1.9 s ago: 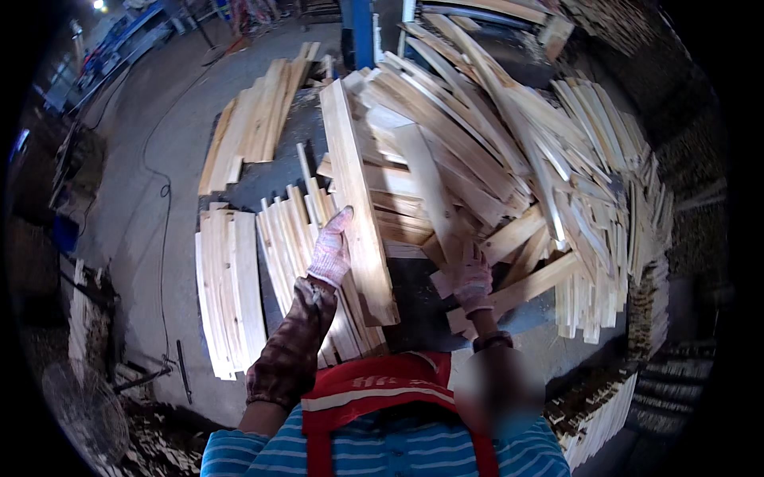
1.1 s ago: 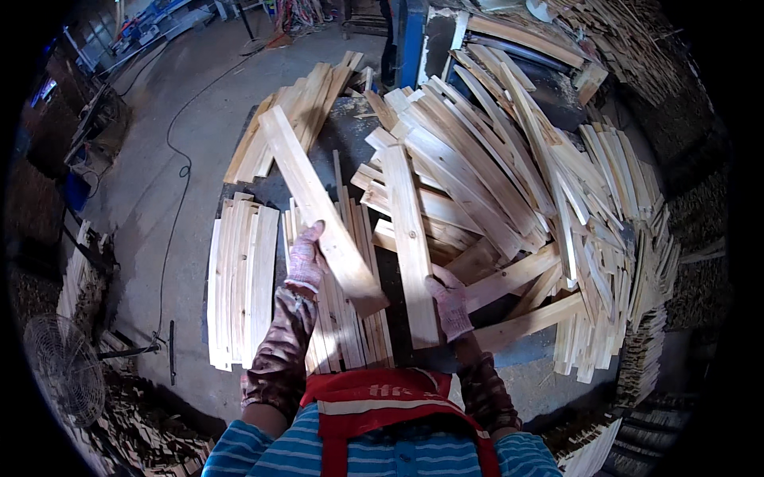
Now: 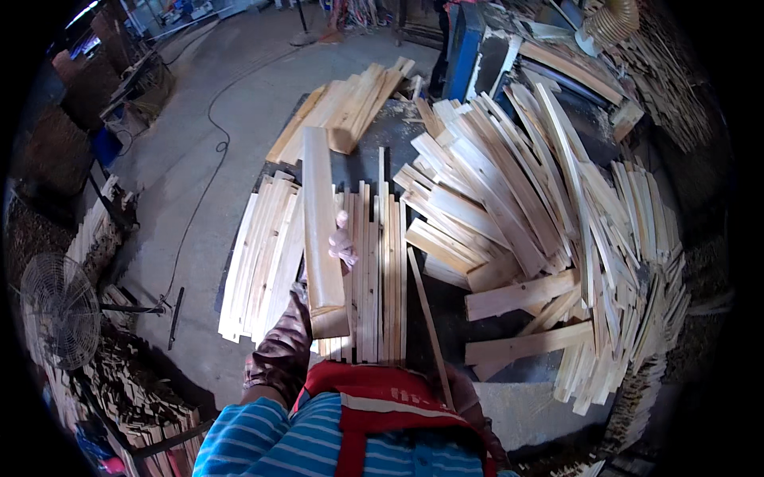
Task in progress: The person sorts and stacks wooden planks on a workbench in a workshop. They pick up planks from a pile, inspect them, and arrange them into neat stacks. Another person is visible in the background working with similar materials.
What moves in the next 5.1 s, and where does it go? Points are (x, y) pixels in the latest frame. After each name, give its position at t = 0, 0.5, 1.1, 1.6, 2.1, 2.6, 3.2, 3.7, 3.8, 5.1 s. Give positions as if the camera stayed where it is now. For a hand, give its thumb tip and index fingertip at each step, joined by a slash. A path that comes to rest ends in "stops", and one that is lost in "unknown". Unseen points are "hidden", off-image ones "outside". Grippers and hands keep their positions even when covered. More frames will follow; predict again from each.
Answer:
long wide wooden planks held together: (321, 229) (366, 240) (409, 209) (399, 238) (387, 240) (353, 241) (349, 257) (349, 252) (348, 251) (567, 304)
pale wooden plank with small knots: (430, 328) (421, 298) (421, 298) (421, 298) (421, 298) (421, 298) (421, 298) (407, 283) (401, 283) hidden
tan wooden plank: hidden hidden (525, 187) (503, 179) (464, 246) (448, 251) (382, 115) stops
left hand: (324, 221)/(347, 224) (357, 235)/(365, 249) (410, 270)/(413, 258) (394, 277)/(401, 273) (378, 281)/(384, 277) (341, 304)/(355, 285) (345, 286)/(351, 283) (344, 299)/(346, 292) (341, 294)/(344, 290) (486, 370)/(505, 348)
right hand: (441, 370)/(433, 368) (411, 273)/(419, 247) (437, 226)/(443, 220) (521, 247)/(538, 246) (441, 333)/(478, 311) (437, 343)/(473, 317) (401, 266)/(410, 253) (401, 336)/(410, 330) (398, 336)/(407, 325) (532, 343)/(559, 338)

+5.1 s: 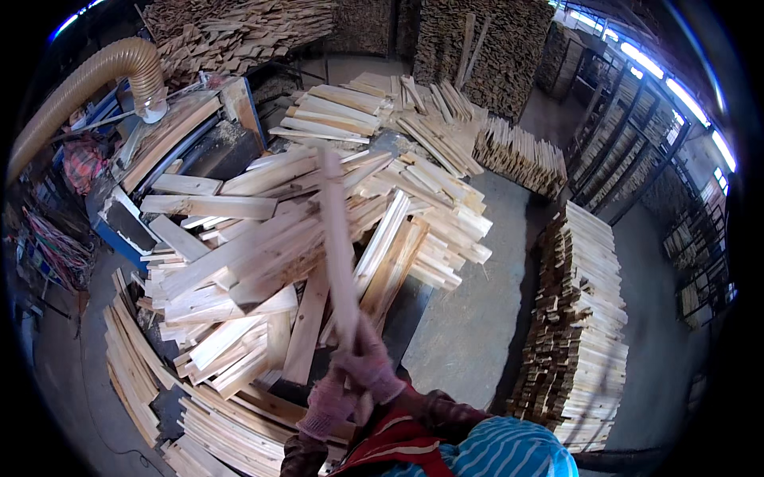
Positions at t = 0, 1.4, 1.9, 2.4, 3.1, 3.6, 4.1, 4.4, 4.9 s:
long wide wooden planks held together: (341, 268) (402, 160) (225, 300) (140, 363) (131, 376) stops
long plank with brown bark edge: hidden hidden (228, 199) (217, 231) (203, 253) (182, 273) (228, 396) (228, 401) (208, 408)
short white wooden plank: hidden hidden (179, 262) (179, 262) (185, 268) (155, 344) (193, 443) outside (241, 469)
left hand: (356, 391)/(343, 365) (334, 216)/(310, 212) (343, 236)/(323, 237) (161, 375)/(155, 369) (187, 267)/(203, 262) (153, 349)/(162, 341) (193, 450)/(198, 442) (241, 476)/(244, 476) (260, 466)/(260, 468)
right hand: (335, 351)/(351, 312) (421, 166)/(421, 157) (317, 219)/(297, 199) (305, 251)/(288, 218) (303, 300)/(293, 259) (330, 343)/(298, 306) (334, 413)/(311, 388) (336, 415)/(317, 391) (310, 439)/(300, 417)

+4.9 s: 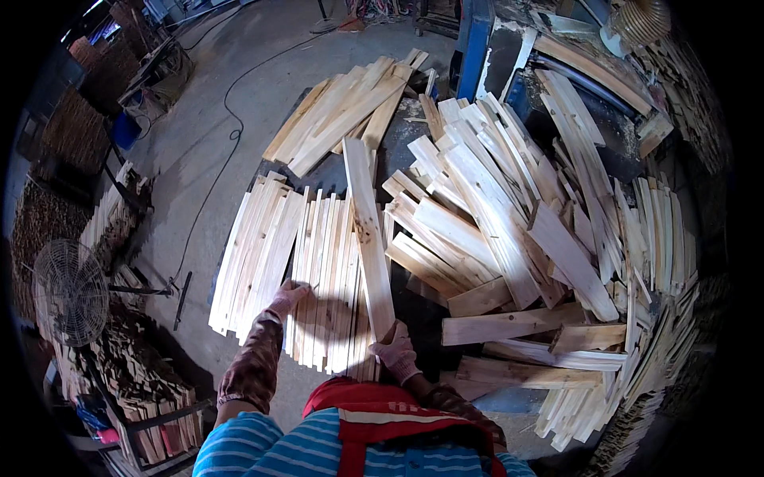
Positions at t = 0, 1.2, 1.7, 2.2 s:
long plank with brown bark edge: (369, 236) (297, 260) (297, 257) (239, 257)
bundle of planks stacked on edge: (335, 280) (345, 283) (346, 289) (306, 278)
left hand: (307, 287)/(304, 284) (307, 275)/(299, 269) (305, 283)/(313, 277) (265, 305)/(268, 290)
right hand: (370, 348)/(390, 328) (386, 304)/(406, 283) (381, 311)/(388, 295) (346, 297)/(358, 284)

